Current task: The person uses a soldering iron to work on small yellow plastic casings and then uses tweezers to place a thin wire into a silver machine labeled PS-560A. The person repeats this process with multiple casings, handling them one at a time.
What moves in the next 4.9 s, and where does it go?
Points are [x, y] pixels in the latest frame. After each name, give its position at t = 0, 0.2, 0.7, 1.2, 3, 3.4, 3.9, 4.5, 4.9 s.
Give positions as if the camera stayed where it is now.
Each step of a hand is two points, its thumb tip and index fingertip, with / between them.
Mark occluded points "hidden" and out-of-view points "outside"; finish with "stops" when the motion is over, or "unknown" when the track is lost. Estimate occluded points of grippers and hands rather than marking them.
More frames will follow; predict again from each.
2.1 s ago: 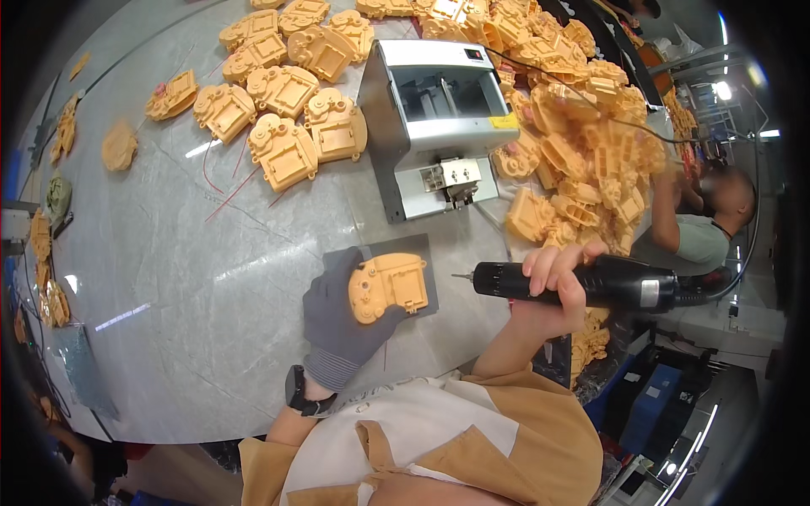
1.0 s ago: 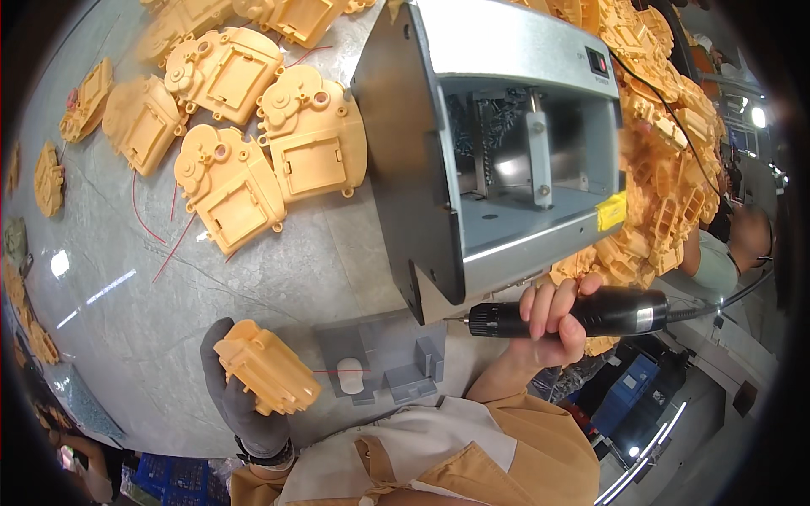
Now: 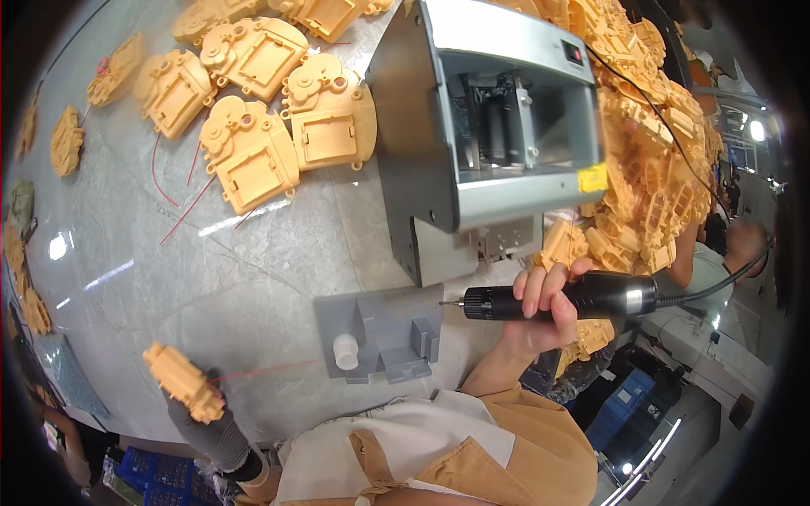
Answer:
yellow plastic casing with red wire: [184, 382] [166, 454] hidden hidden hidden hidden hidden hidden hidden
black corded electric screwdriver: [561, 299] [572, 326] [585, 348] [574, 349] [322, 239] stops
metal tweezers: hidden hidden hidden hidden [730, 245] [640, 89] [543, 95] [539, 67] [529, 69]
left hand: [167, 398]/[169, 372] [175, 446]/[168, 440] [238, 405]/[232, 407] [152, 465]/[141, 462] [237, 346]/[218, 305] stops
right hand: [565, 300]/[583, 259] [569, 311]/[593, 272] [583, 324]/[611, 289] [591, 330]/[600, 287] [697, 278]/[716, 193] [563, 101]/[583, 73] [508, 94]/[517, 81] [508, 89]/[524, 80] [508, 86]/[525, 77]

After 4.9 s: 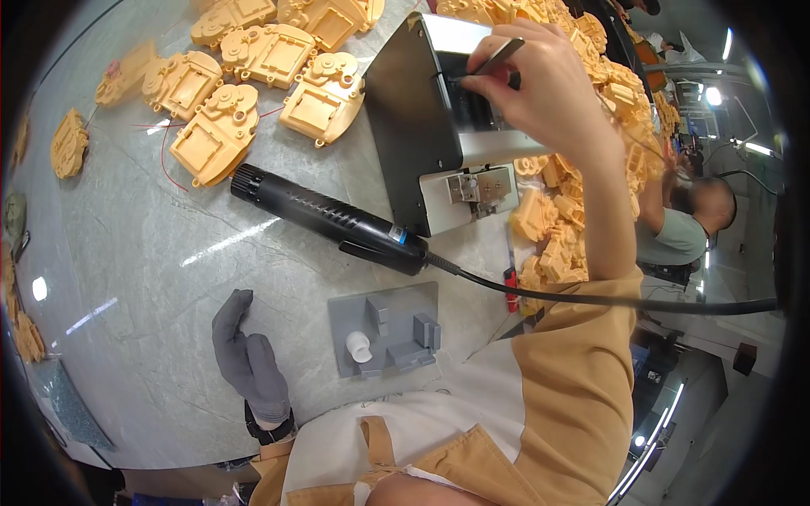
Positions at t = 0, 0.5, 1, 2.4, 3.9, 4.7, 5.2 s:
metal tweezers: [491, 61] [520, 55] [668, 171] [527, 245] [525, 239] [522, 240] [519, 245]
right hand: [477, 74]/[489, 66] [484, 68]/[494, 58] [639, 159]/[647, 148] [505, 239]/[518, 233] [505, 231]/[518, 229] [501, 232]/[512, 228] [498, 234]/[511, 231]

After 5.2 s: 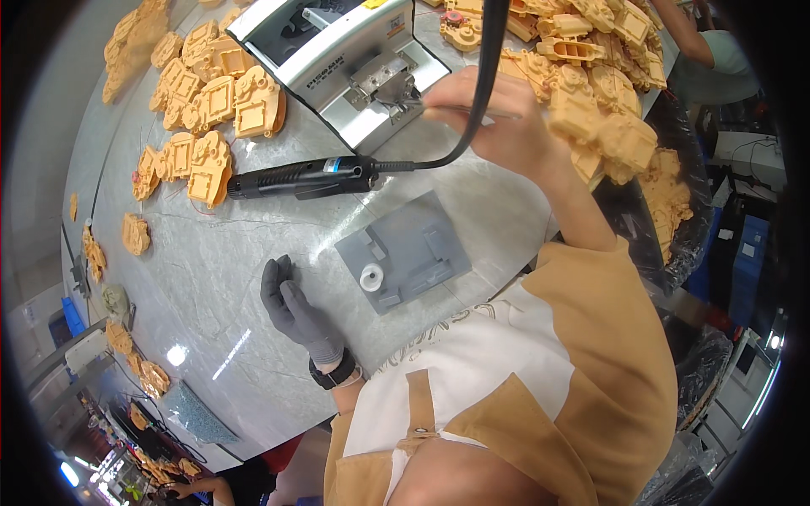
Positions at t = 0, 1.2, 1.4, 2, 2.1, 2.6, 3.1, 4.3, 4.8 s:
metal tweezers: [463, 110] [459, 128] [461, 134] [473, 145] [474, 145] [512, 140] [494, 162] [473, 178] [480, 180]
silver PS-560A screw feeder machine: [339, 59] [339, 59] [339, 59] [339, 59] [339, 59] [339, 59] [348, 58] [366, 81] [371, 86]
right hand: [434, 111]/[434, 100] [433, 126]/[440, 121] [432, 128]/[437, 120] [444, 131]/[457, 138] [443, 131]/[458, 138] [480, 123]/[493, 124] [468, 155]/[484, 150] [452, 169]/[466, 164] [458, 171]/[468, 169]

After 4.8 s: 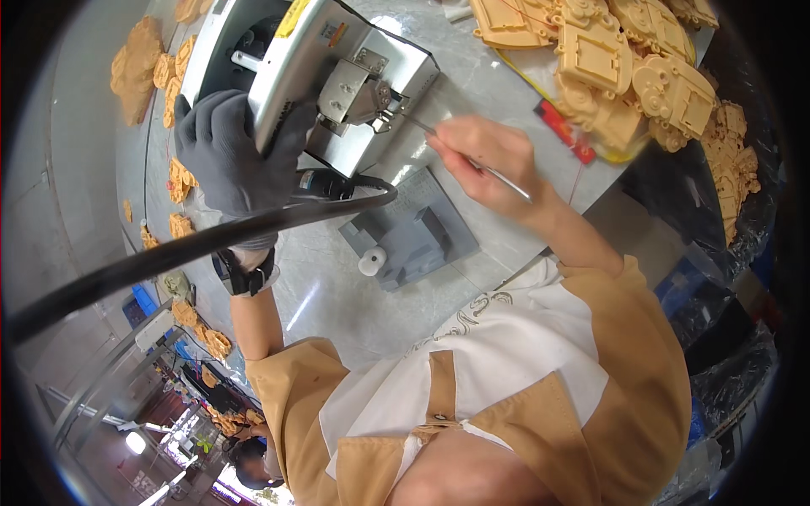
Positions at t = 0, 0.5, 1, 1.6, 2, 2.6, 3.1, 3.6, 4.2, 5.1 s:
metal tweezers: [468, 157] [461, 155] [464, 152] [512, 139] [447, 46] [471, 14] [466, 8] [466, 16] [332, 99] [555, 3]
silver PS-560A screw feeder machine: [316, 78] [296, 62] [315, 67] [311, 57] [267, 59] [245, 58] [257, 55] [255, 46] [263, 42] [281, 50]
left hand: [302, 107]/[256, 101] [246, 56]/[183, 16] [265, 54]/outside [268, 56]/[219, 34] [181, 50]/[173, 39] [159, 52]/[170, 42] [165, 56]/[166, 43] [178, 46]/[179, 37] [168, 39]/[178, 32] [226, 45]/[211, 25]
right hand: [442, 148]/[449, 146] [434, 146]/[444, 141] [437, 144]/[442, 136] [464, 130]/[484, 107] [394, 48]/[428, 22] [429, 18]/[452, 8] [428, 15]/[430, 3] [428, 22]/outside [298, 95]/[287, 70] outside

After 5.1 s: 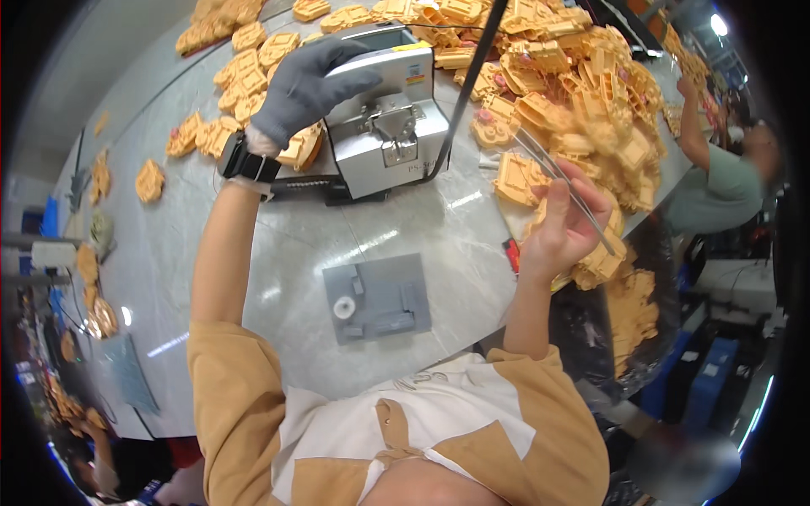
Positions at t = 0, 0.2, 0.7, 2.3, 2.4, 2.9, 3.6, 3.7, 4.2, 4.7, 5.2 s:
metal tweezers: [564, 187] [547, 167] [529, 148] [406, 99] [394, 96] [389, 95] [394, 84] [398, 80] [438, 47] [444, 54] [443, 53]
silver PS-560A screw feeder machine: [382, 114] [389, 99] [393, 82] [424, 142] stops
left hand: [373, 81]/[366, 55] [377, 58]/[362, 42] [373, 32]/[357, 28] [251, 260]/[232, 237] [248, 257]/[231, 234] [228, 266]/[222, 238] [235, 263]/[226, 240] [234, 264]/[227, 238] [246, 265]/[240, 235] [241, 268]/[235, 243] [239, 267]/[235, 244]
right hand: [557, 180]/[577, 183] [534, 155]/[550, 155] [504, 141]/[505, 137] [408, 107]/[403, 74] [389, 133]/[383, 97] [380, 130]/[377, 91] [389, 113]/[378, 82] [391, 106]/[389, 74] [422, 36]/[425, 36] [429, 39]/[445, 57] unknown

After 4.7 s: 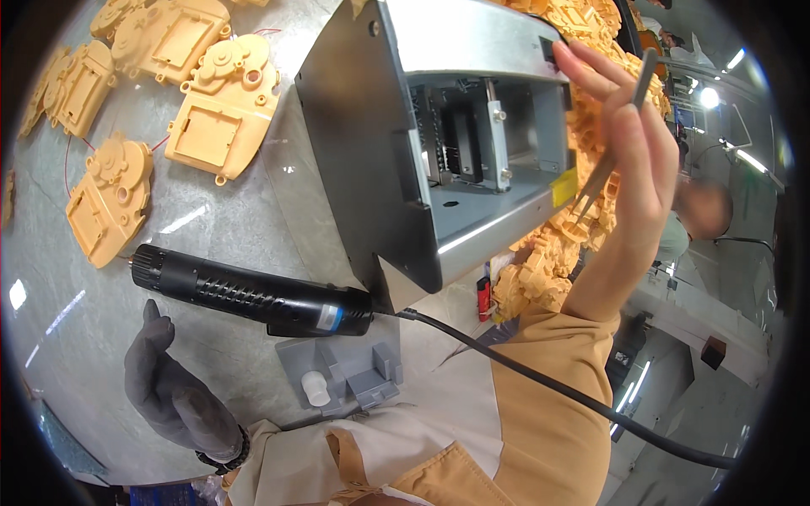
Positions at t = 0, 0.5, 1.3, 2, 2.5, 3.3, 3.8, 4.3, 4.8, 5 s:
metal tweezers: [618, 133] [620, 134] [623, 135] [619, 134] [608, 131] [569, 181] [649, 233] [596, 285] [547, 299] [549, 293]
silver PS-560A screw feeder machine: [433, 142] [433, 142] [433, 142] [433, 142] [433, 142] [433, 142] [433, 142] [448, 192] [432, 168] [451, 202]
left hand: [180, 404]/[139, 337] [175, 401]/[139, 336] [177, 399]/[139, 332] [181, 402]/[142, 334] [185, 403]/[148, 336] [181, 399]/[143, 329] [268, 404]/[173, 332] [500, 227]/[467, 199] [436, 184]/[434, 152] [493, 244]/[504, 190]

